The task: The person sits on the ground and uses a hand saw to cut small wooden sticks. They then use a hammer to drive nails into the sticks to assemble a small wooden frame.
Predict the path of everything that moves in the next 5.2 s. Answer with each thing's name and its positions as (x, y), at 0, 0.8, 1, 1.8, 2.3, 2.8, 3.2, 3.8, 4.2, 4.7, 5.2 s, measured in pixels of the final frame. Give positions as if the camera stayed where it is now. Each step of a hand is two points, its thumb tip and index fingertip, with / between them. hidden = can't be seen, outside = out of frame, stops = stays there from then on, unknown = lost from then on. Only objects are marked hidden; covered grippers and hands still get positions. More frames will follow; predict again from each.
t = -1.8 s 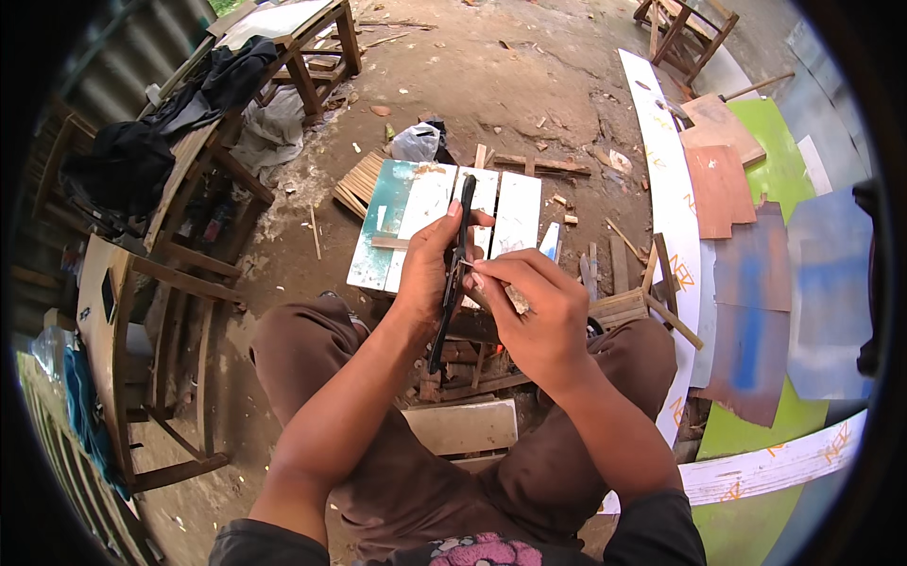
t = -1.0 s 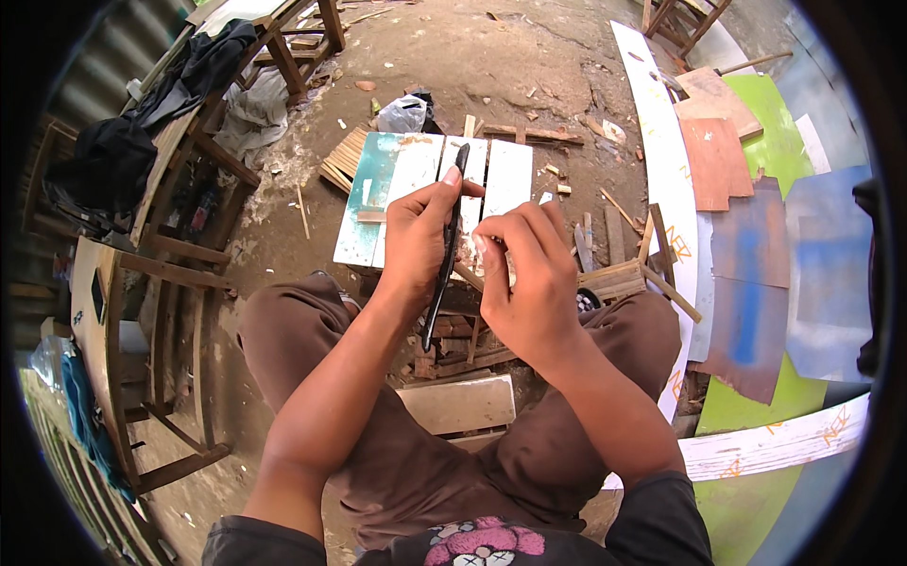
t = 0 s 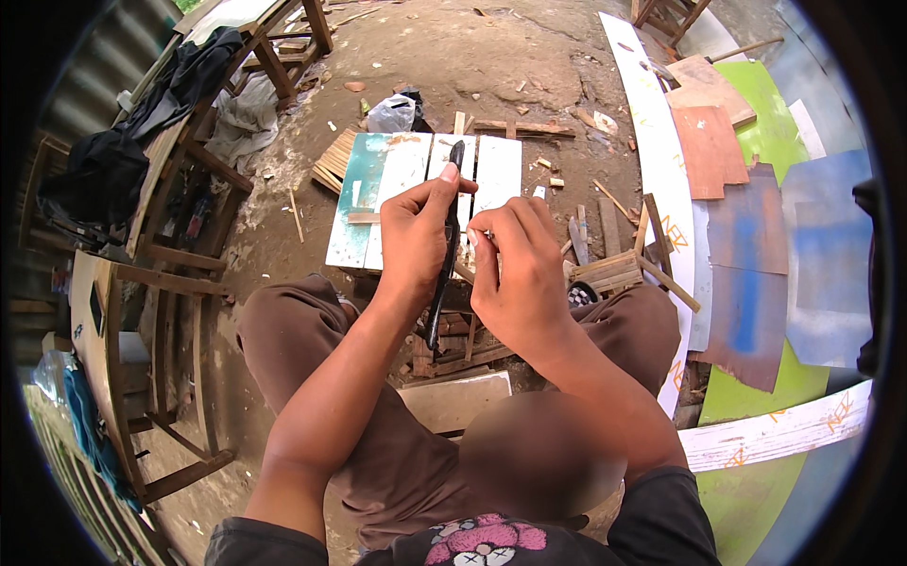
black spokeshave: (451, 243) (450, 237) (456, 241) (450, 229) (457, 231) (466, 241) (469, 245) (450, 239) (460, 243) (462, 251) (468, 249)
small metal nail: (468, 231) (491, 230) (496, 230) (461, 239) (460, 226) (466, 221) (466, 222) (456, 238) (462, 223) (470, 226) (477, 230)
left hand: (451, 169)/(474, 198) (451, 169)/(461, 188) (454, 173)/(461, 203) (425, 165)/(421, 200) (438, 171)/(431, 196) (455, 174)/(440, 206) (455, 171)/(448, 201) (439, 162)/(432, 197) (451, 165)/(433, 201) (464, 176)/(441, 208) (472, 178)/(450, 209)
right hand: (479, 238)/(478, 232) (492, 241)/(493, 242) (509, 231)/(500, 225) (483, 253)/(473, 236) (479, 237)/(474, 225) (483, 230)/(481, 220) (489, 236)/(480, 226) (484, 240)/(469, 230) (482, 235)/(480, 220) (482, 236)/(472, 232) (486, 242)/(485, 237)

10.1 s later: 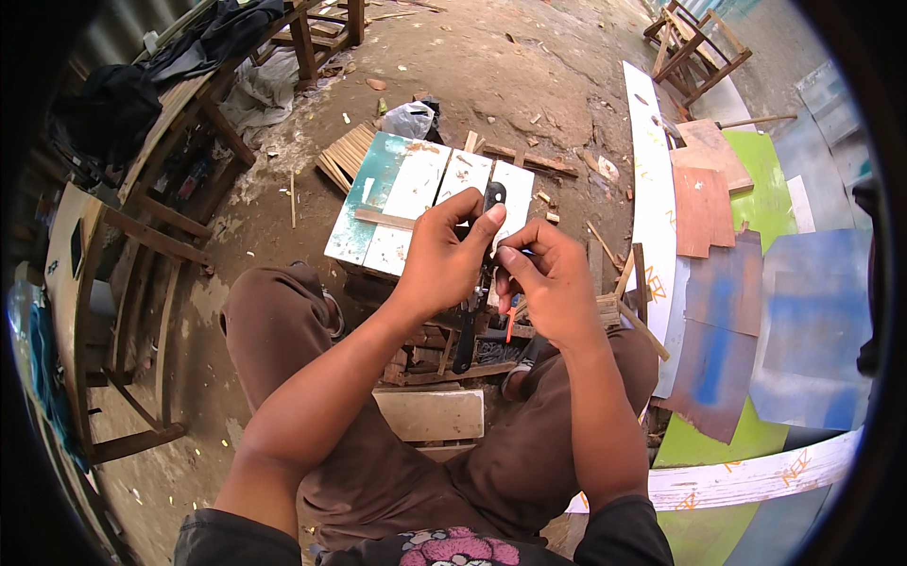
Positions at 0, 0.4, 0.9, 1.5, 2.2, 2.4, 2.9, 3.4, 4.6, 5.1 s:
black spokeshave: (482, 277) (479, 262) (453, 264) (460, 262) (459, 259) (462, 263) (473, 265) (471, 262) (468, 255) (476, 260)
small metal nail: hidden hidden (473, 264) (474, 266) (480, 253) (482, 257) hidden hidden (504, 259) (485, 246)
left hand: (502, 210)/(479, 236) (483, 184)/(477, 214) (441, 166)/(473, 207) (447, 168)/(478, 209) (447, 172)/(464, 208) (453, 181)/(465, 214) (467, 193)/(472, 229) (462, 188)/(471, 222) (467, 179)/(466, 218) (485, 187)/(463, 231)
right hand: (500, 251)/(503, 259) (522, 249)/(526, 253) (494, 272)/(503, 268) (490, 276)/(495, 268) (494, 256)/(499, 254) (495, 255)/(497, 256) (498, 250)/(494, 251) (502, 249)/(500, 257) (518, 263)/(521, 269) (499, 264)/(498, 252)

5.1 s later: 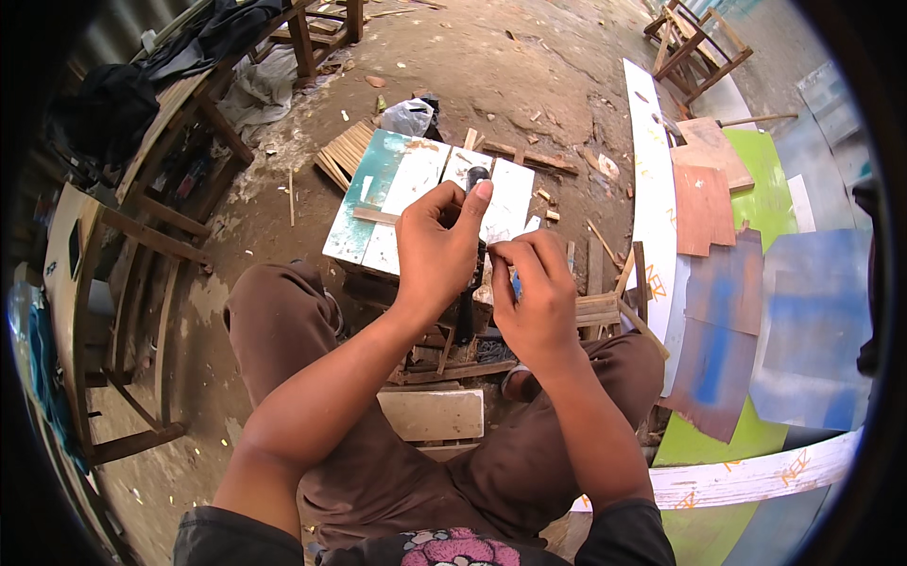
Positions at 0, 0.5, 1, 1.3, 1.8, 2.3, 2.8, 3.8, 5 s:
black spokeshave: (476, 260) (468, 258) (471, 255) (478, 258) (467, 244) (465, 235) (441, 246) (431, 241) (424, 236)
small metal nail: (485, 246) hidden hidden hidden (477, 259) (479, 259) (480, 259) (451, 269) (448, 263)
left hand: (485, 186)/(463, 230) (488, 187)/(463, 226) (489, 186)/(463, 224) (497, 199)/(465, 226) (475, 177)/(446, 215) (462, 174)/(440, 200) (397, 155)/(426, 186) (377, 150)/(412, 186) (355, 167)/(394, 193)
right hand: (499, 264)/(498, 252) (490, 276)/(488, 268) (488, 280)/(487, 268) (494, 285)/(489, 276) (492, 266)/(495, 259) (475, 289)/(472, 277) (497, 260)/(492, 249) (471, 278)/(475, 276) (468, 274)/(471, 272)

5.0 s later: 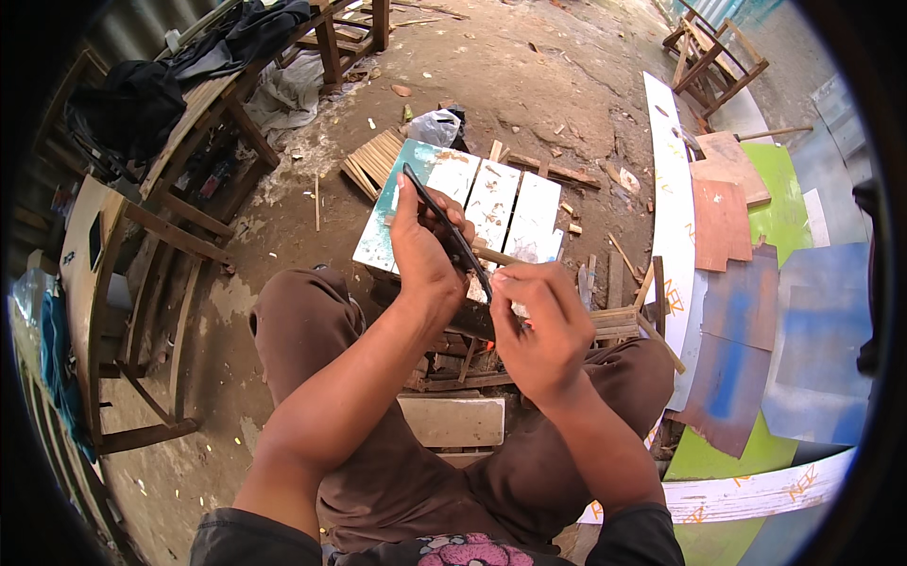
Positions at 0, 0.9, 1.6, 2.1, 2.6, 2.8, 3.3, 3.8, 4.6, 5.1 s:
black spokeshave: (461, 246) (459, 248) (472, 252) (475, 247) (470, 243) (475, 250) (482, 246) stops
small metal nail: (486, 273) (492, 271) (492, 275) (496, 262) hidden hidden hidden hidden (503, 261) (487, 259)
left hand: (394, 177)/(433, 204) (389, 172)/(431, 202) (420, 164)/(459, 209) (413, 168)/(450, 201) (422, 161)/(444, 202) (444, 167)/(451, 220) (457, 168)/(454, 222) (455, 168)/(454, 217) (448, 164)/(451, 215) (454, 175)/(456, 213)
right hand: (504, 284)/(509, 283) (505, 277)/(513, 276) (505, 281)/(500, 269) (516, 270)/(513, 260) (519, 277)/(520, 254) (498, 284)/(493, 263) (496, 278)/(494, 257) (556, 246)/(555, 237) (521, 272)/(522, 265) (494, 274)/(502, 274)

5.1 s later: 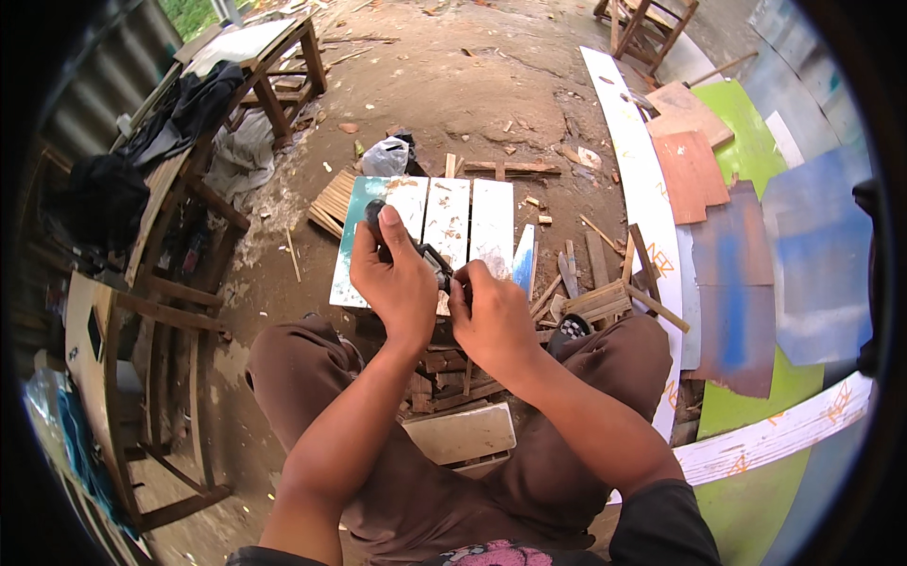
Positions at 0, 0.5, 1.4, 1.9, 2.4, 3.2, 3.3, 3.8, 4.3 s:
black spokeshave: (432, 266) (414, 265) (420, 258) (427, 264) (421, 262) (435, 266) (438, 268) (440, 264) (398, 255)
small metal nail: (441, 277) (426, 278) (431, 275) hidden hidden hidden hidden hidden (494, 245)
left hand: (387, 208)/(400, 242) (354, 207)/(379, 234) (353, 213)/(375, 234) (369, 219)/(387, 238) (360, 217)/(379, 237) (387, 223)/(398, 242) (391, 225)/(401, 243) (389, 224)/(401, 241) (336, 206)/(362, 217)
right hand: (454, 289)/(462, 287) (442, 279)/(437, 286) (447, 283)/(446, 285) (446, 282)/(450, 282) (448, 282)/(452, 280) (452, 282)/(457, 280) (453, 281)/(458, 278) (457, 282)/(463, 282) (486, 250)/(487, 252)

